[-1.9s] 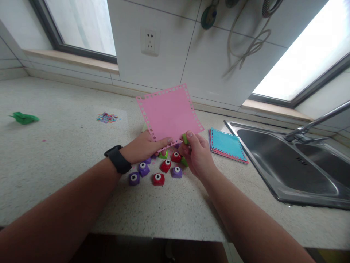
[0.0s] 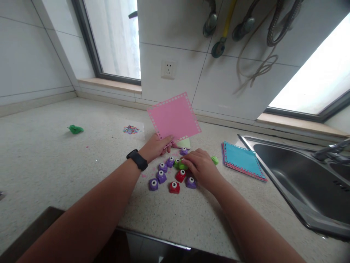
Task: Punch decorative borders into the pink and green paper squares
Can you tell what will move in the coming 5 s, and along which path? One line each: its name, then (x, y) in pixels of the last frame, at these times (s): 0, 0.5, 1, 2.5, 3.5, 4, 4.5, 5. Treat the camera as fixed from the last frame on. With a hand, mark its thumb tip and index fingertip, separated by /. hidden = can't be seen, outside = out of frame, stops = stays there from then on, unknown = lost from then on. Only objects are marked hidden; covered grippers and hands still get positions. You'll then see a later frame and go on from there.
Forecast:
pink paper square: (174, 119) (156, 110) (159, 111) (173, 120) stops
purple craft punch: (154, 185) (154, 185) (153, 184) (213, 143) (208, 146) stops
left hand: (175, 135)/(176, 146) (162, 126)/(165, 133) (164, 127)/(167, 135) (176, 138)/(177, 149) (178, 139)/(178, 150) stops
right hand: (182, 161)/(180, 163) (179, 163)/(178, 161) (153, 194)/(150, 181) (209, 148)/(216, 140) (205, 150)/(211, 145) (202, 151)/(208, 148) (202, 151)/(208, 148) (205, 148)/(209, 146)

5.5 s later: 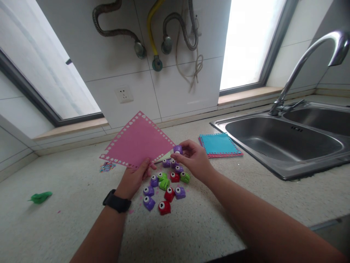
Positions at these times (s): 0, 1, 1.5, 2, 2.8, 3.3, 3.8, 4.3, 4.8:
pink paper square: (138, 141) (147, 144) stops
purple craft punch: (177, 150) (177, 152) (173, 154) (171, 155) stops
left hand: (149, 159)/(155, 168) (153, 161)/(155, 174) (154, 162)/(155, 174) (157, 162)/(158, 173) (157, 163)/(159, 176) stops
right hand: (171, 156)/(178, 151) (177, 150)/(178, 155) (172, 150)/(174, 157) (169, 152)/(172, 159) stops

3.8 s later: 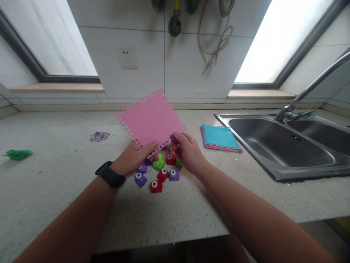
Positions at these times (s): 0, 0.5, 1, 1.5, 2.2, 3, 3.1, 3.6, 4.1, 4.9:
left hand: (160, 142)/(157, 157) (160, 142)/(157, 157) (160, 142)/(157, 157) (160, 142)/(158, 158) (159, 142)/(157, 157) (160, 142)/(158, 157) (160, 142)/(158, 157) (162, 144)/(159, 157) (161, 144)/(159, 156) (151, 138)/(145, 149)

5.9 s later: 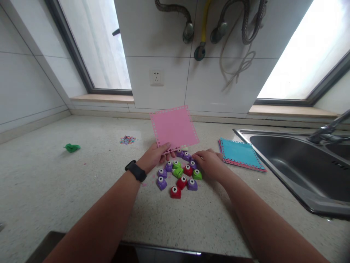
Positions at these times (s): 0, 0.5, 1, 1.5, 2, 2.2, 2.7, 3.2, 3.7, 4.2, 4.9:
pink paper square: (174, 129) (178, 132) (177, 132) (177, 131) (179, 134) (179, 133) (167, 123) (171, 124) (169, 122) (168, 123) (173, 125)
purple craft punch: (187, 156) (187, 156) (187, 156) (187, 156) (187, 156) (187, 156) (187, 156) (188, 155) (210, 136) (211, 141) (205, 142)
left hand: (171, 143)/(174, 154) (173, 146)/(174, 157) (174, 146)/(173, 156) (174, 146)/(173, 157) (176, 149)/(174, 158) (177, 151)/(174, 158) (169, 140)/(170, 150) (171, 141)/(172, 153) (170, 141)/(173, 152) (171, 143)/(173, 152) (175, 145)/(176, 157)
right hand: (194, 155)/(193, 162) (202, 143)/(199, 146) (199, 147)/(198, 153) (198, 148)/(196, 151) (201, 144)/(200, 152) (198, 145)/(200, 155) (196, 150)/(194, 151) (186, 152)/(187, 154) (207, 140)/(210, 138) (198, 147)/(201, 142) (197, 145)/(197, 143)

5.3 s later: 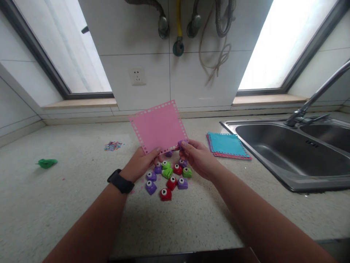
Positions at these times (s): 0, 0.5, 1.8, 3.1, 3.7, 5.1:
purple craft punch: (182, 145) (181, 145) (179, 147) (182, 144) (187, 148) (183, 153)
right hand: (181, 142)/(179, 147) (180, 143)/(180, 146) (179, 145)/(180, 147) (183, 140)/(183, 144) (186, 144)/(188, 150) (191, 145)/(187, 147)

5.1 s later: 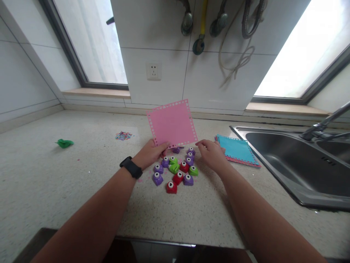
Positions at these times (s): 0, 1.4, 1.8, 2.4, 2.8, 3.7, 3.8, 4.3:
pink paper square: (172, 125) (172, 125) (173, 125) (172, 124) (173, 124) (169, 122) (167, 121) (163, 119)
red craft punch: (178, 178) (178, 178) (178, 178) (178, 178) (178, 178) (191, 151) (200, 141) (203, 136)
right hand: (201, 144)/(196, 146) (196, 143)/(195, 150) (191, 169)/(192, 167) (197, 175)/(192, 170) (183, 182)/(175, 174) (189, 156)/(191, 151) (196, 145)/(200, 142) (201, 141)/(201, 133)

